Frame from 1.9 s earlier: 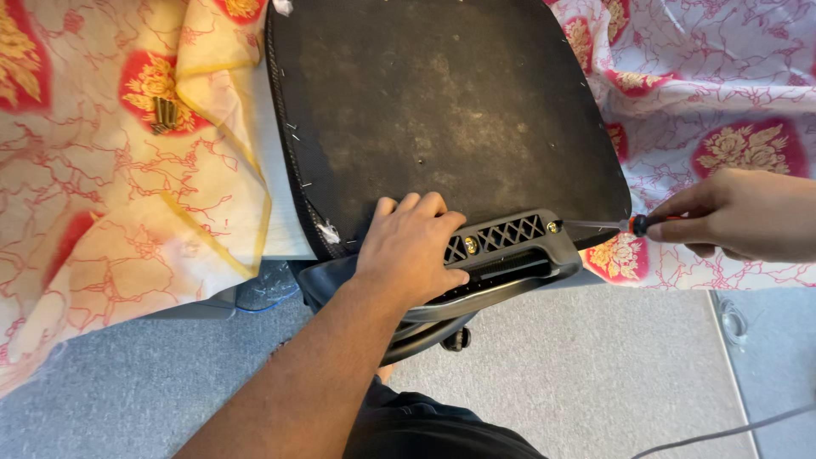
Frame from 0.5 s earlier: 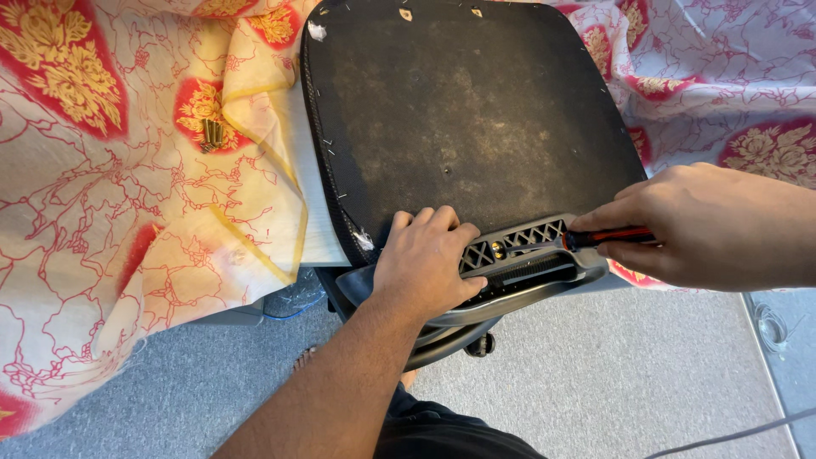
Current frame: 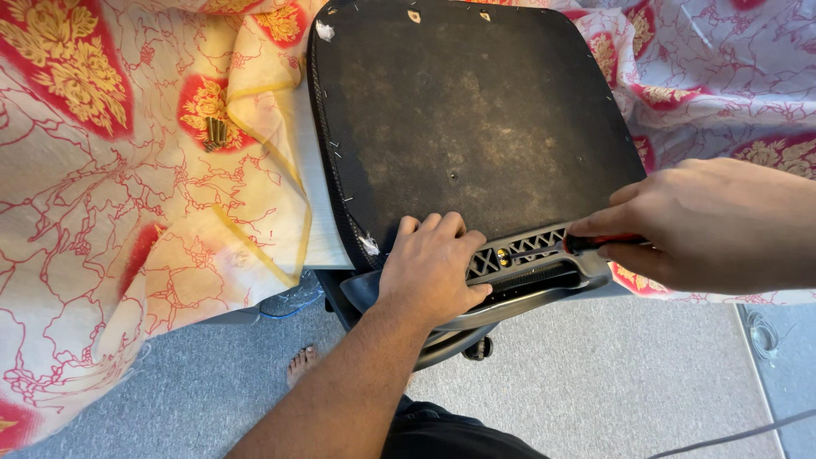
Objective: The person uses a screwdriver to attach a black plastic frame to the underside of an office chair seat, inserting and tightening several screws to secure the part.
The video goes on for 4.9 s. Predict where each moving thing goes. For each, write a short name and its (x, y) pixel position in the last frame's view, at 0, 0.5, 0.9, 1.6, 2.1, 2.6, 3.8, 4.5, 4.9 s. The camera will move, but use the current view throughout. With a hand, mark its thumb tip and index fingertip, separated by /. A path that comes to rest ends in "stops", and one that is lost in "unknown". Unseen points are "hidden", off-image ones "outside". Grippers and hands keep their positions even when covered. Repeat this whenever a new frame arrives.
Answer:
screwdriver with black and red handle: (579, 244) (558, 250) (579, 251) (584, 244) (490, 261) (471, 263) (464, 269) (459, 260) (476, 269)
left hand: (489, 296)/(477, 243) (485, 294)/(473, 244) (482, 288)/(476, 246) (443, 302)/(434, 235) (428, 307)/(397, 251) (419, 311)/(389, 255) (415, 307)/(387, 260) (418, 307)/(388, 260) (421, 310)/(394, 260)
right hand: (603, 257)/(577, 236) (598, 284)/(578, 236) (606, 272)/(604, 264) (597, 249)/(599, 252) (515, 281)/(496, 253) (502, 286)/(491, 258) (492, 288)/(482, 269) (525, 279)/(505, 259) (484, 279)/(506, 296)

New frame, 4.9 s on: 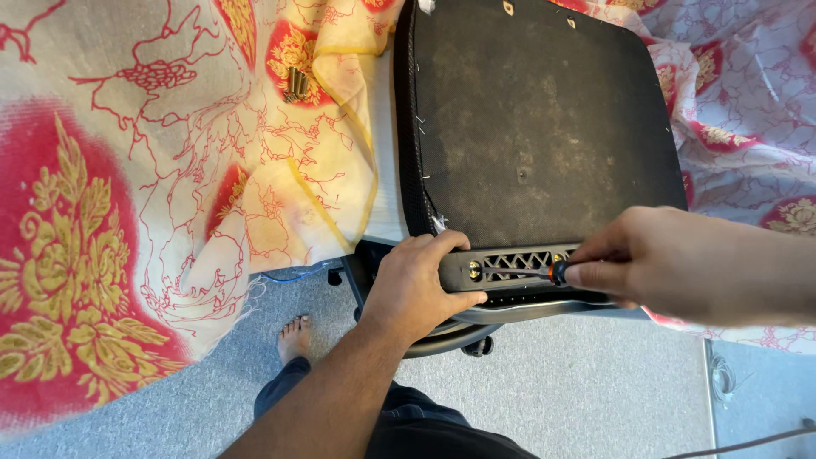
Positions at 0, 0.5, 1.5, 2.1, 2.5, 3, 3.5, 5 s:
screwdriver with black and red handle: (558, 272) (582, 317) outside outside outside outside outside outside
black loop armrest with silver trim: (444, 340) (444, 340) (444, 340) (444, 340) (444, 340) (422, 308) (471, 324) (638, 269)
left hand: (483, 300)/(465, 248) (485, 299)/(469, 243) (492, 399)/(456, 362) (490, 366)/(473, 328) (477, 366)/(470, 318) (468, 335)/(464, 313) (547, 421)/(532, 393) outside
right hand: (569, 282)/(582, 302) (606, 332)/(611, 346) outside outside outside outside outside outside

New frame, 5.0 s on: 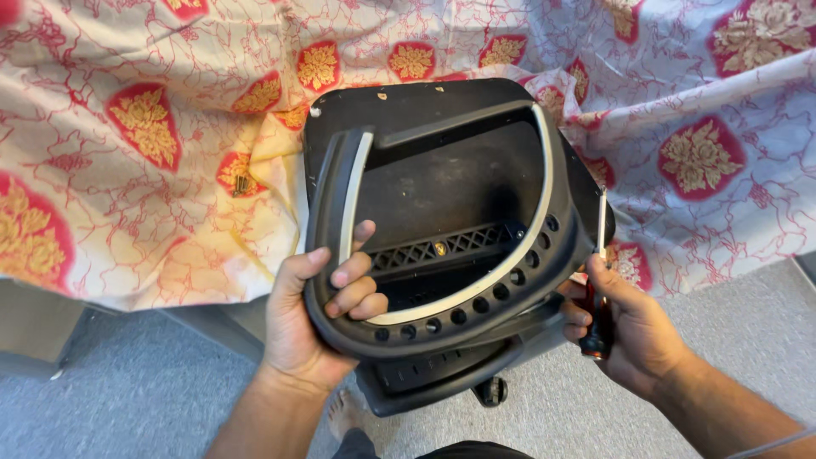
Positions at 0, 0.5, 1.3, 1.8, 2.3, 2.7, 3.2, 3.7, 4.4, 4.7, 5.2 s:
screwdriver with black and red handle: (598, 280) (523, 145) (417, 64) (412, 102) (416, 82) (416, 64) (406, 128) (403, 89) (391, 59) (350, 105) (413, 82)
black loop armrest with silver trim: (444, 236) (416, 105) (425, 131) (429, 131) (430, 140) (427, 142) (428, 136) (427, 133) (430, 142) stops
left hand: (319, 250)/(368, 229) (345, 119)/(366, 122) (366, 113)/(351, 138) (370, 109)/(348, 135) (371, 113)/(360, 150) (365, 125)/(360, 141) (356, 145)/(354, 153) (350, 155)/(332, 148) (349, 194)/(332, 184) (352, 191)/(340, 182) (353, 189)/(332, 180)
right hand: (598, 258)/(581, 277) (500, 141)/(503, 153) (428, 98)/(428, 59) (424, 120)/(415, 89) (426, 103)/(426, 77) (429, 92)/(428, 62) (420, 144)/(409, 121) (421, 110)/(412, 81) (369, 94)/(369, 61) (341, 135)/(331, 114) (394, 118)/(392, 96)

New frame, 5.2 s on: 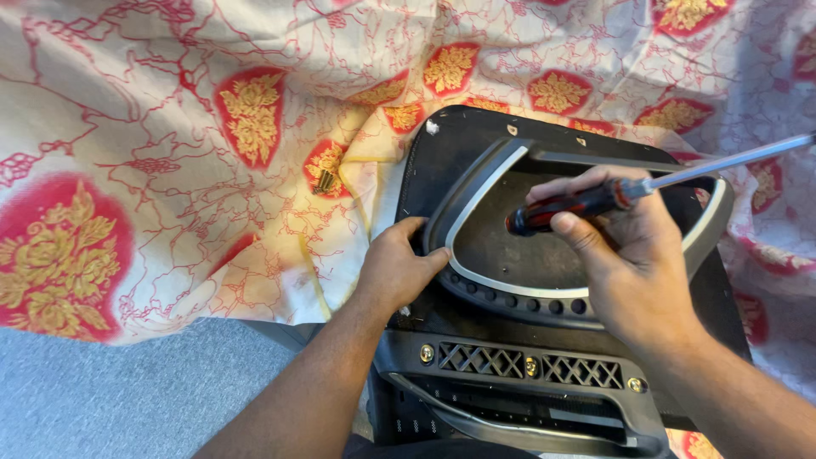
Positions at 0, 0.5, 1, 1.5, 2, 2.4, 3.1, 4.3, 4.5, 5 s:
screwdriver with black and red handle: (625, 193) (613, 239) (634, 257) (708, 247) outside outside (732, 279) outside (769, 229) (804, 227)
black loop armrest with silver trim: (571, 236) (573, 236) (580, 239) (562, 240) (564, 240) (565, 242) (554, 244) (532, 265) stops
left hand: (448, 253)/(423, 219) (456, 260)/(422, 219) (540, 287)/(542, 251) (558, 297)/(540, 300) (564, 302)/(529, 303) (567, 303)/(531, 302) (591, 304)/(569, 309) (613, 320)/(580, 332) (620, 321)/(584, 330) (614, 324)/(580, 336)
right hand: (564, 226)/(578, 194) (557, 259)/(564, 228) (585, 284)/(588, 271) (645, 265)/(649, 250) (800, 224)/outside (765, 223)/(778, 212) (675, 278)/(683, 272) outside (718, 245)/(727, 235) (742, 237)/(748, 240)

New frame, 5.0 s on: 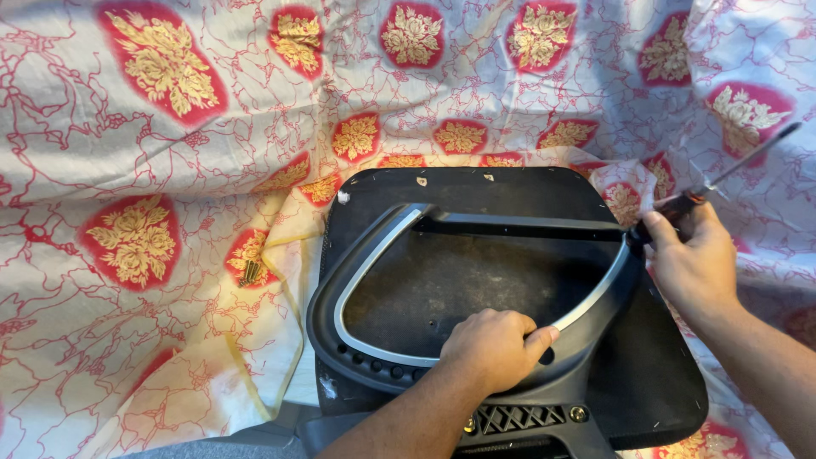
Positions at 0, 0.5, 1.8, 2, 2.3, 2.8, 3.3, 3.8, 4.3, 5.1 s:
screwdriver with black and red handle: (699, 196) (512, 97) (613, 201) (685, 250) (730, 247) (664, 253) (599, 253) (493, 237) stops
black loop armrest with silver trim: (474, 296) (477, 283) (471, 282) (479, 276) (528, 145) (472, 235) (468, 246) stops
left hand: (556, 336)/(535, 355) (407, 217)/(407, 209) (402, 225)/(375, 234) (406, 213)/(374, 219) (468, 142)/(420, 124) (419, 309)/(430, 276) (440, 333)/(434, 300) (294, 261)/(287, 257) (252, 278)/(250, 273) (287, 246)/(276, 245)
right hand: (652, 219)/(660, 219) (483, 138)/(477, 131) (583, 229)/(588, 228) (640, 269)/(654, 282) (756, 223)/(698, 244) (674, 227)/(638, 246) (602, 257)/(574, 259) (496, 265)/(488, 237) (496, 258)/(488, 233) (505, 259)/(493, 231)

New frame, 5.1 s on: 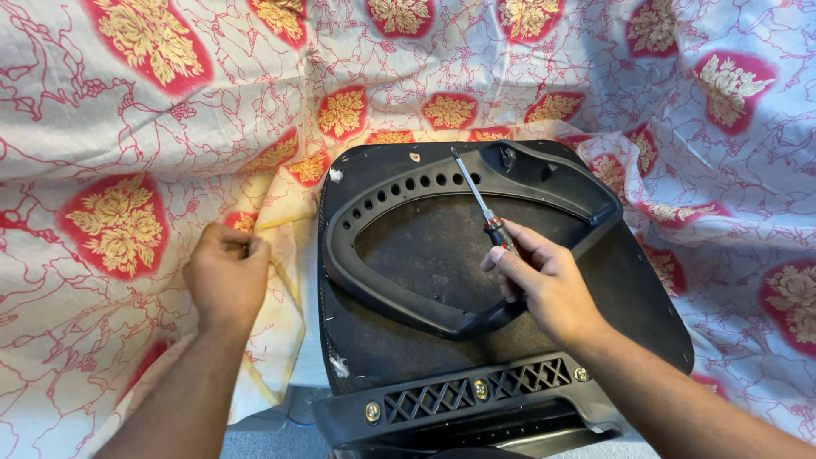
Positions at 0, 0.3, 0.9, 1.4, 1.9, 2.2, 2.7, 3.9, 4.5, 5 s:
screwdriver with black and red handle: (492, 223) (527, 277) (545, 300) (548, 303) (551, 304) (551, 305) (550, 303) (550, 322) (575, 283) (514, 251)
small dark screw: hidden hidden (451, 255) (459, 257) (458, 256) (460, 260) (457, 265) (460, 273) hidden hidden
left hand: (263, 238)/(249, 238) (414, 231)/(418, 223) (446, 256)/(455, 251) (454, 255)/(462, 251) (453, 257)/(463, 246) (455, 260)/(466, 255) (454, 263)/(461, 259) (456, 275)/(463, 268) (455, 286)/(460, 281) (452, 310)/(462, 307)
right hand: (501, 251)/(487, 221) (562, 315)/(542, 282) (580, 339)/(562, 303) (582, 330)/(561, 305) (592, 333)/(574, 315) (590, 331)/(571, 310) (585, 340)/(575, 300) (585, 331)/(571, 347) (612, 304)/(595, 300) (538, 272)/(528, 263)

